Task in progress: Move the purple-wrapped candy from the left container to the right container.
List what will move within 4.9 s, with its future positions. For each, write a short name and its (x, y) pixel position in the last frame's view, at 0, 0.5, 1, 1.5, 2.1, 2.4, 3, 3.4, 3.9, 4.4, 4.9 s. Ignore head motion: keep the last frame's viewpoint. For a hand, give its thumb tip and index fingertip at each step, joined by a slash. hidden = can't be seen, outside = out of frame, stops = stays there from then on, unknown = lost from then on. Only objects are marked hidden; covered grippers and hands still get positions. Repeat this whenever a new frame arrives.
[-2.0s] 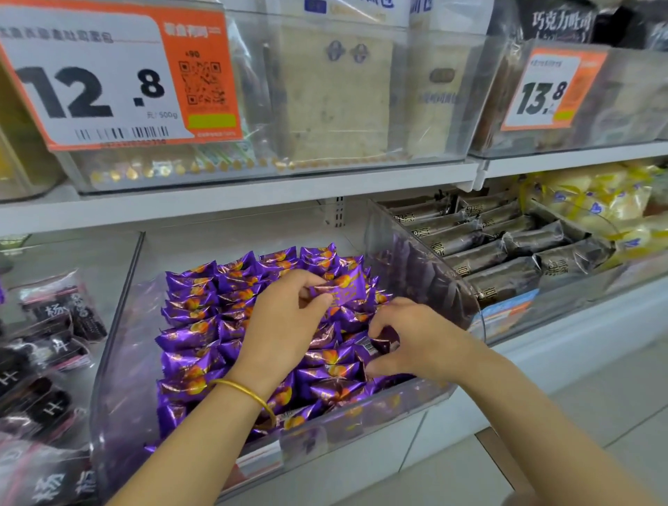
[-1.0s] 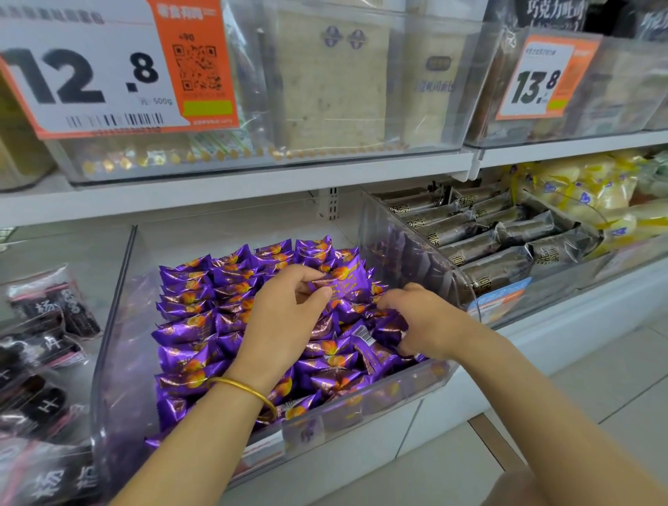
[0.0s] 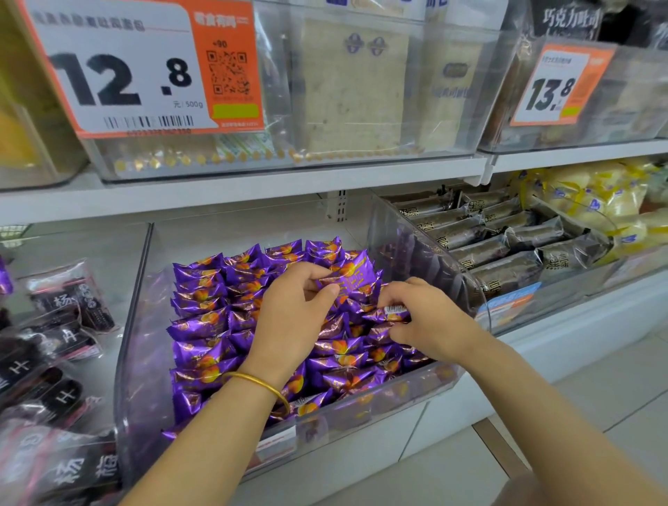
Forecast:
purple-wrapped candy: (351, 273) (364, 290) (364, 286) (364, 286) (364, 286) hidden hidden hidden hidden hidden hidden
purple-wrapped candy: (388, 314) (412, 312) (379, 322) (383, 338) (381, 339) hidden hidden hidden hidden hidden hidden
left hand: (335, 281)/(336, 268) (372, 307)/(372, 295) (351, 300)/(356, 300) (367, 310)/(360, 313) (346, 301)/(353, 308) (316, 303)/(324, 297) outside outside outside outside outside
right hand: (388, 327)/(375, 303) (422, 319)/(397, 293) (389, 330)/(381, 315) (385, 358)/(375, 323) (382, 359)/(375, 319) (362, 330)/(365, 304) outside outside outside outside outside

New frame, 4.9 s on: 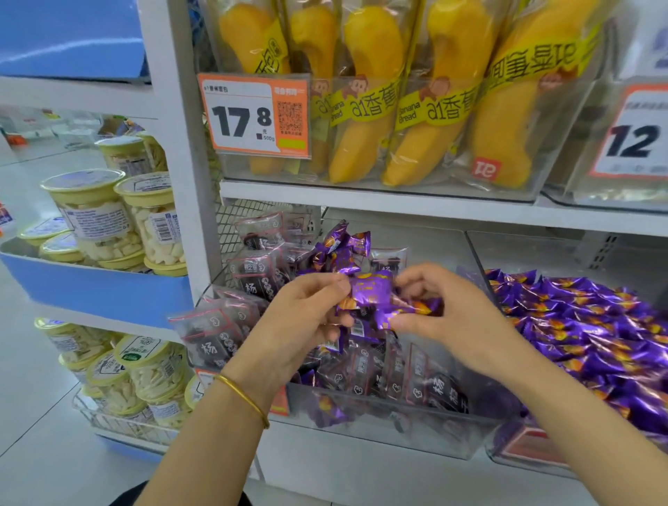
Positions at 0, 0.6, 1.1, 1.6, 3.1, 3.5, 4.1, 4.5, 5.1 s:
purple-wrapped candies: (378, 297) (535, 305) outside outside hidden hidden hidden hidden hidden
purple-wrapped candy: hidden hidden hidden hidden (310, 328) (313, 284) (303, 267) (377, 303) (430, 289)
purple-wrapped candies: hidden hidden hidden hidden hidden (351, 323) (367, 286) (437, 312) (499, 281)
left hand: (348, 284)/(354, 283) (552, 337)/(540, 301) outside outside (300, 290)/(320, 281) (326, 294)/(318, 292) (311, 270)/(305, 258) (373, 258)/(402, 276) (436, 282)/(438, 273)
right hand: (385, 326)/(389, 287) (540, 302)/(536, 293) outside outside (315, 376)/(314, 371) (351, 277)/(346, 274) (379, 281)/(364, 284) (424, 299)/(412, 296) (474, 304)/(472, 276)

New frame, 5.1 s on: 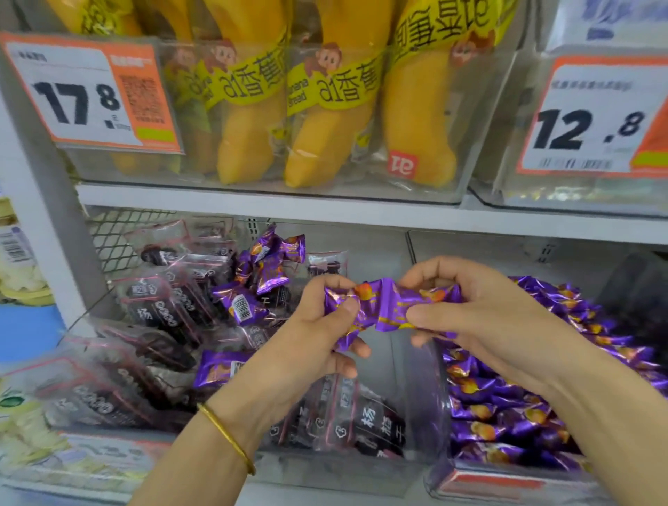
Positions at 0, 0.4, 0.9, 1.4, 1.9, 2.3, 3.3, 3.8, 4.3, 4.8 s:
purple-wrapped candy: (353, 308) (390, 314) (608, 336) (630, 292) (595, 302) (581, 299) hidden hidden hidden hidden
purple-wrapped candies: (414, 307) (447, 309) outside (663, 280) (608, 290) (590, 286) hidden hidden hidden hidden
bunch of purple-wrapped candies: (271, 259) (271, 259) (271, 259) (271, 259) (271, 259) (271, 259) (271, 259) (263, 262) (268, 255) (288, 277)
left hand: (360, 299)/(362, 288) (416, 312)/(404, 301) outside/(590, 311) (610, 297)/(583, 256) (588, 312)/(572, 283) (588, 314)/(569, 284) (325, 315)/(325, 303) (252, 304)/(256, 281) (251, 301)/(253, 275) (260, 266)/(292, 281)
right hand: (393, 331)/(394, 293) (394, 337)/(402, 295) (645, 403)/outside (635, 305)/(644, 284) (616, 301)/(602, 283) (604, 304)/(593, 285) (349, 306)/(330, 275) (256, 298)/(252, 224) (261, 278)/(256, 239) (294, 326)/(283, 260)

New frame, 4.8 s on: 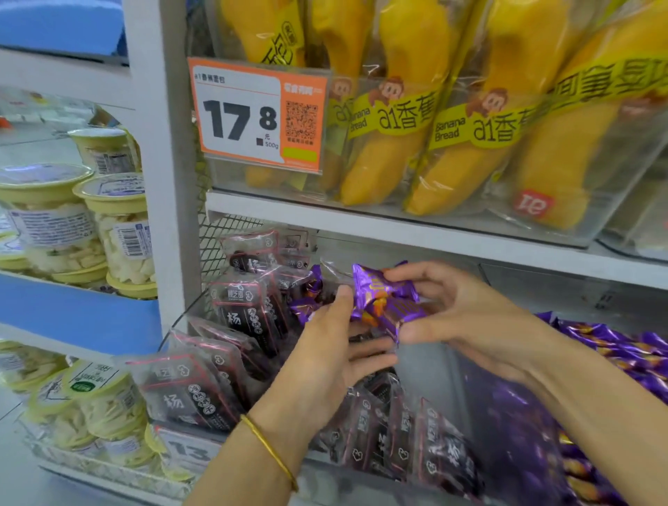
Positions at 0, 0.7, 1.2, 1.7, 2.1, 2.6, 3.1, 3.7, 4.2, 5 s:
bunch of purple-wrapped candies: (384, 299) (463, 332) (461, 333) (466, 334) (533, 355) outside outside outside hidden hidden
purple-wrapped candy: (307, 311) (307, 311) (307, 311) (307, 311) (307, 311) (307, 311) (307, 311) (307, 311) (307, 311) (319, 318)
left hand: (356, 285)/(380, 303) (495, 353)/(474, 321) (467, 354)/(446, 305) (465, 301)/(464, 287) (553, 376)/(524, 301) outside outside outside outside/(640, 377) (344, 350)/(354, 342)
right hand: (396, 351)/(383, 282) (474, 392)/(461, 296) (497, 334)/(497, 297) (485, 345)/(492, 318) (538, 407)/(531, 328) outside outside outside outside/(645, 365) (299, 312)/(314, 251)

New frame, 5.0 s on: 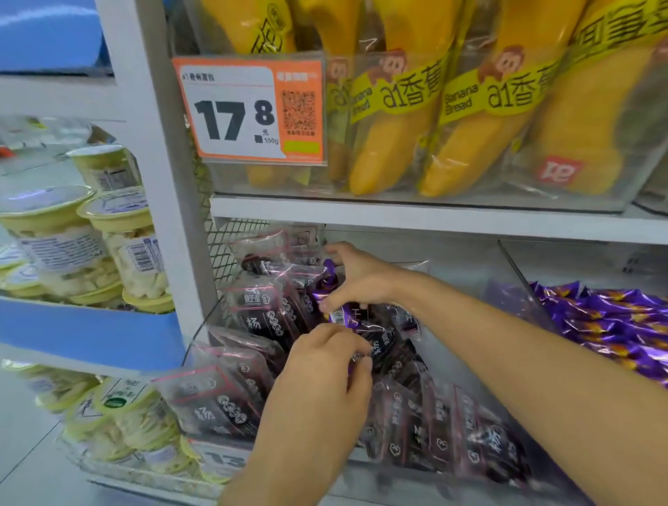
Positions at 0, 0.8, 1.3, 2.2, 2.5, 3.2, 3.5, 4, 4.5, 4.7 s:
purple-wrapped candy: (337, 313) (391, 340) (395, 341) (315, 280) (326, 290) (606, 350) outside outside outside outside
purple-wrapped candy: (328, 278) (383, 293) (435, 297) (327, 257) (335, 266) (630, 329) outside outside outside outside
purple-wrapped candy: hidden hidden hidden (328, 379) (397, 326) outside outside outside outside outside
left hand: (368, 345)/(377, 335) (370, 324)/(369, 320) (395, 338)/(398, 330) (306, 267)/(310, 261) (316, 273)/(318, 267) (602, 323)/(644, 313) outside outside outside outside
right hand: (317, 309)/(325, 245) (381, 319)/(377, 278) (444, 305)/(443, 280) (337, 408)/(315, 345) (394, 323)/(390, 306) outside outside outside outside outside

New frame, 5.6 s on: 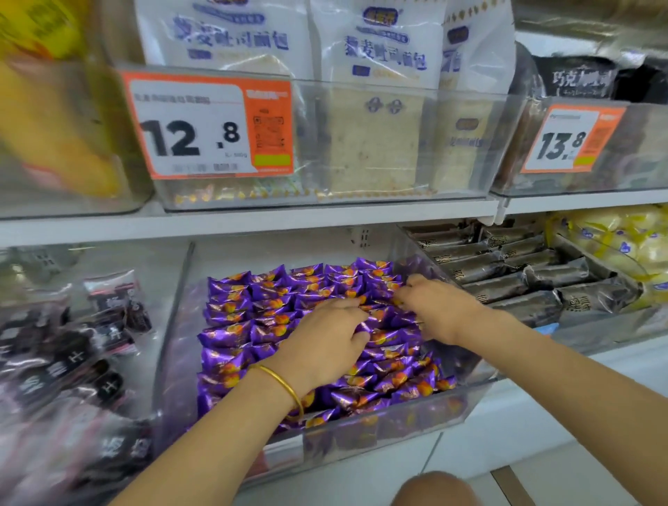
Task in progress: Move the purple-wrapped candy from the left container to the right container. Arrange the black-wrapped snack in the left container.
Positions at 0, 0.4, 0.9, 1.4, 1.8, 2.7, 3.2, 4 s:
bunch of black-wrapped snacks: hidden hidden (64, 447) (64, 424) (69, 446) (75, 434) (86, 442) (107, 446)
black-wrapped snack: outside outside outside outside outside outside (31, 401) (74, 405)
left hand: (368, 324)/(372, 300) (153, 350)/(187, 330) outside (37, 418)/(73, 372) (5, 377)/(21, 393) (75, 360)/(90, 349) (119, 352)/(123, 347) (51, 326)/(130, 340)
right hand: (423, 318)/(398, 297) (230, 339)/(198, 308) (80, 463)/(27, 411) (47, 467)/(50, 396) (35, 491)/(32, 403) (20, 488)/(59, 396) (45, 435)/(72, 380) (116, 363)/(117, 370)

